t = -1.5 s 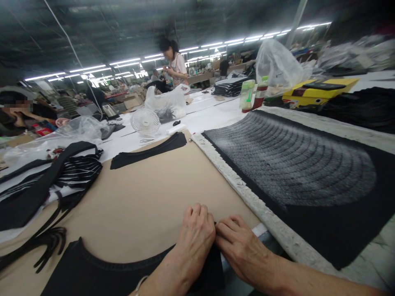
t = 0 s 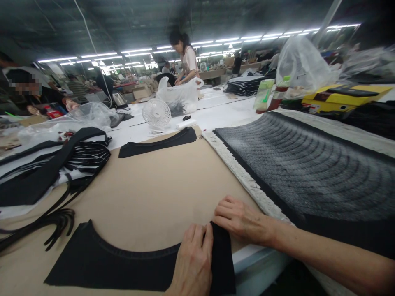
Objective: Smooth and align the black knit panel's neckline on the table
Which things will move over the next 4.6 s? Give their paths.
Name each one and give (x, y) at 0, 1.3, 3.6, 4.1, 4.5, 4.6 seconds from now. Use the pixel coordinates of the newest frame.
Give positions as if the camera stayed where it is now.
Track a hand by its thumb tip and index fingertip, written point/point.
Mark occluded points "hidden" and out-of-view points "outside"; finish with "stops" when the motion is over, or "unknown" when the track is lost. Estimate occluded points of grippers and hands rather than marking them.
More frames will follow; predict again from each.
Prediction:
black knit panel with bound neckline: (136, 272) (152, 266) (157, 251) (135, 247) (128, 219) (160, 199)
left hand: (200, 249)/(214, 224) (210, 246)/(212, 224) (116, 266)/(110, 240) (95, 247)/(104, 224) (98, 212)/(107, 208) (105, 187)/(115, 184)
right hand: (218, 220)/(221, 226) (238, 231)/(212, 225) unknown

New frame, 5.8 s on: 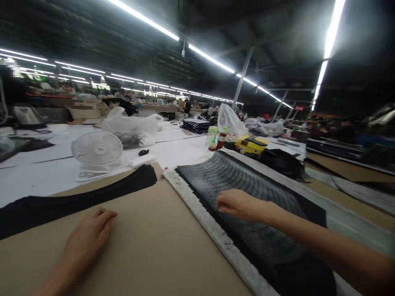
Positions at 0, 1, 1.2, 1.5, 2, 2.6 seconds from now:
black knit panel with gray-edged neckline: (305, 267) (350, 269) outside outside outside hidden
left hand: (110, 218)/(116, 216) (283, 291)/(291, 275) (284, 286)/(290, 279) (285, 286)/(290, 280) outside/(242, 289) unknown
right hand: (219, 208)/(218, 209) (338, 247)/(333, 255) outside unknown

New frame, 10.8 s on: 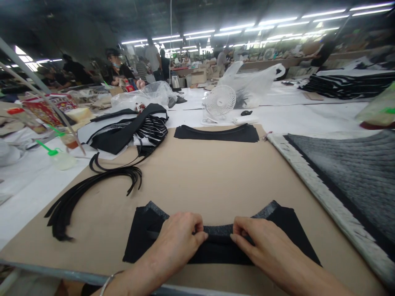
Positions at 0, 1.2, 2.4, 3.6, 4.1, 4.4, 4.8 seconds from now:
left hand: (204, 236)/(200, 241) (194, 231)/(192, 240) (203, 237)/(205, 241) (201, 235)/(205, 240) stops
right hand: (237, 234)/(240, 244) (245, 239)/(251, 247) (234, 234)/(238, 245) (231, 230)/(234, 241) stops

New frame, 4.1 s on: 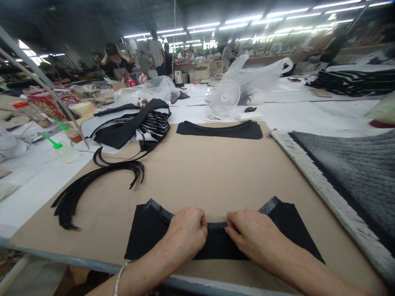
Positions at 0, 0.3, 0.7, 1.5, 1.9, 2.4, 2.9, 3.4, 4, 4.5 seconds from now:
black knit panel with gray-edged neckline: (217, 245) (217, 245) (218, 245) (216, 244) (203, 244) (199, 243) (202, 238) (205, 234) (213, 243) (213, 243)
thin black binding strip: (216, 230) (216, 230) (217, 231) (215, 230) (203, 230) (206, 231) (211, 230) (216, 228) stops
left hand: (201, 227)/(206, 233) (201, 225)/(206, 232) (202, 226)/(205, 230) (199, 230)/(199, 227) (168, 219)/(170, 220) (144, 208)/(152, 209) (139, 205)/(147, 203) (220, 251)/(230, 243) (217, 256)/(226, 240) (217, 254)/(227, 236)

